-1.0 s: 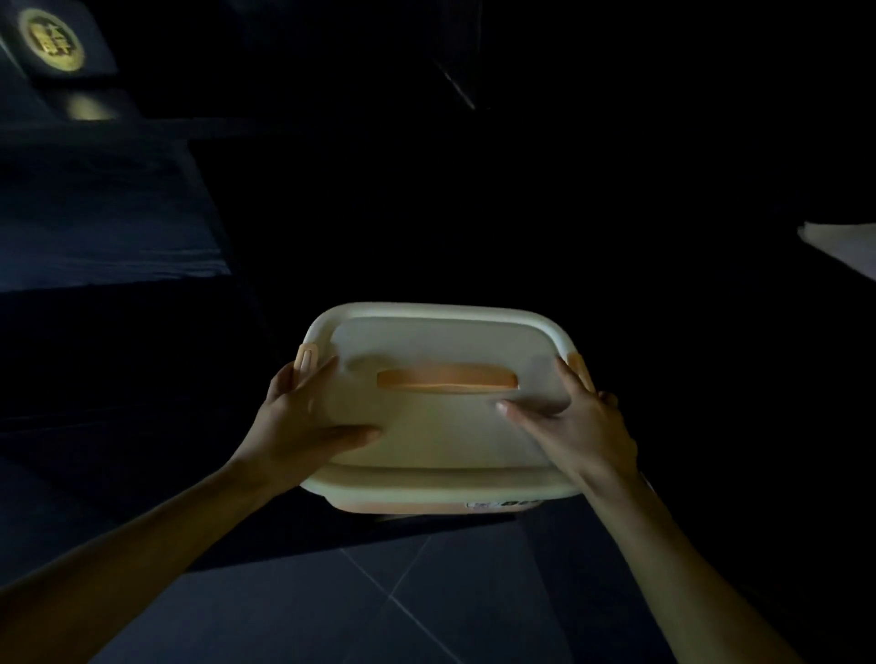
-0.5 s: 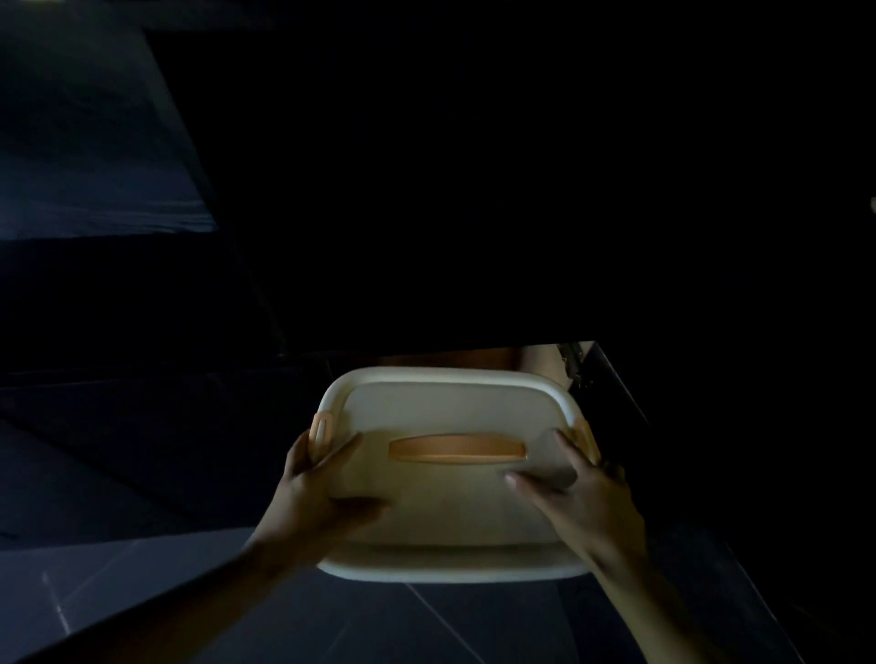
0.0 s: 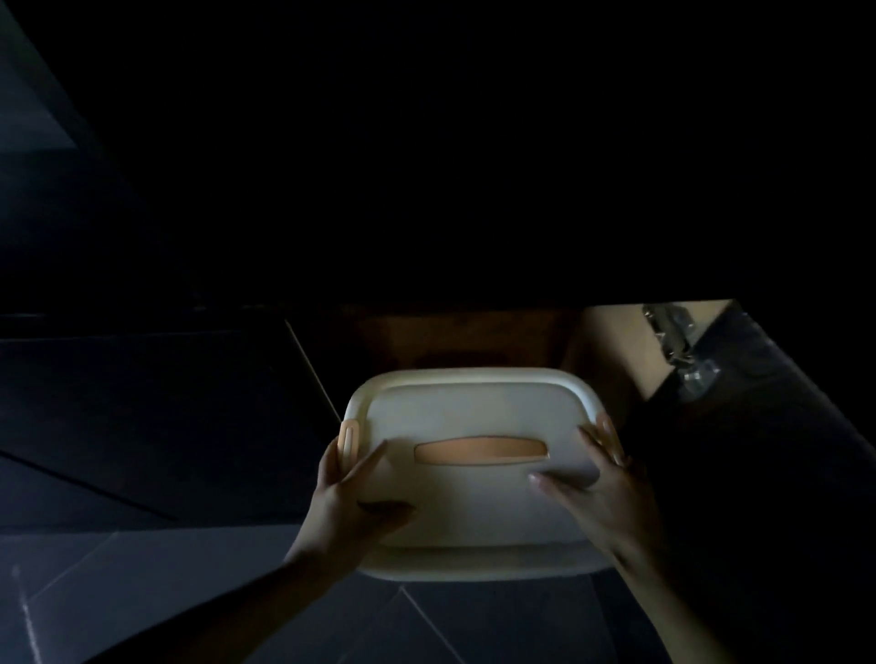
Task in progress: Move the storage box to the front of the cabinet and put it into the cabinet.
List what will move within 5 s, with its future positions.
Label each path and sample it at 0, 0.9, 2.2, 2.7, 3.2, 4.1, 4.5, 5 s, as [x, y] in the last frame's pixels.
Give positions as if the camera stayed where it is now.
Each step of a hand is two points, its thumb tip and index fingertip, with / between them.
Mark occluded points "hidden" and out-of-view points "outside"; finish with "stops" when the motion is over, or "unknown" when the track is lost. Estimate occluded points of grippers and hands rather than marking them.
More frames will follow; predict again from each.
white storage box with orange handle: [479, 472] [467, 456] [457, 456] [456, 453] stops
black cabinet door: [753, 513] [753, 513] [753, 513] [753, 513] [753, 513] [753, 513] [753, 513] outside
left hand: [408, 513]/[382, 431] [439, 453]/[427, 420] [433, 444]/[409, 411] unknown
right hand: [530, 476]/[577, 426] [497, 446]/[530, 414] [492, 439]/[518, 415] [493, 443]/[516, 420] [483, 422]/[510, 385] [621, 442]/[749, 291] outside outside

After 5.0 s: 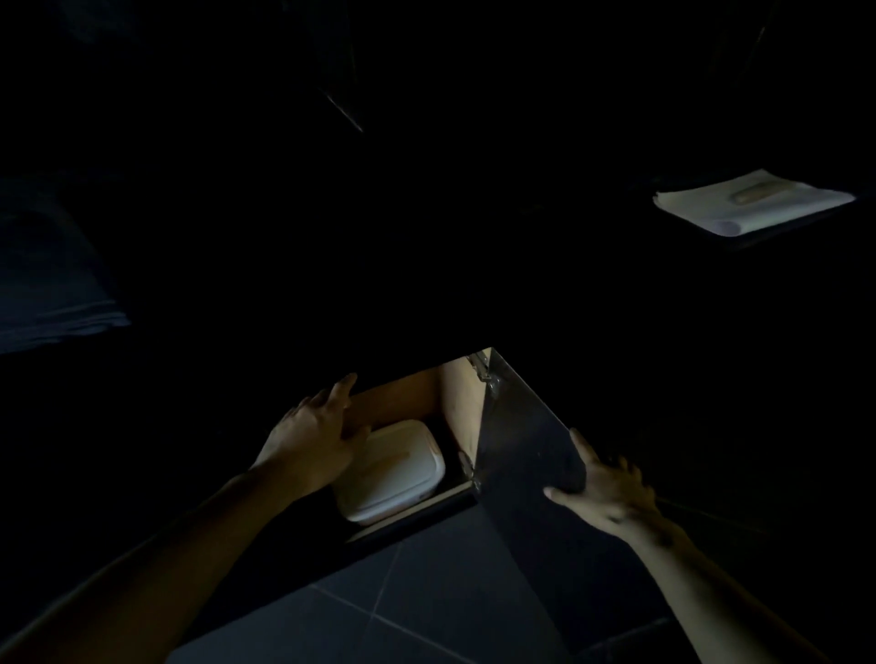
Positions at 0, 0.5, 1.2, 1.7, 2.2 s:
black cabinet door: [561, 509] [416, 489] [372, 458] [349, 449] hidden
left hand: [369, 418]/[349, 358] [304, 452]/[289, 394] [241, 444]/[228, 390] [245, 457]/[232, 399] [236, 385]/[222, 307]
right hand: [543, 488]/[580, 424] [338, 542]/[367, 452] [323, 514]/[296, 453] [295, 446]/[294, 398] [337, 344]/[334, 308]

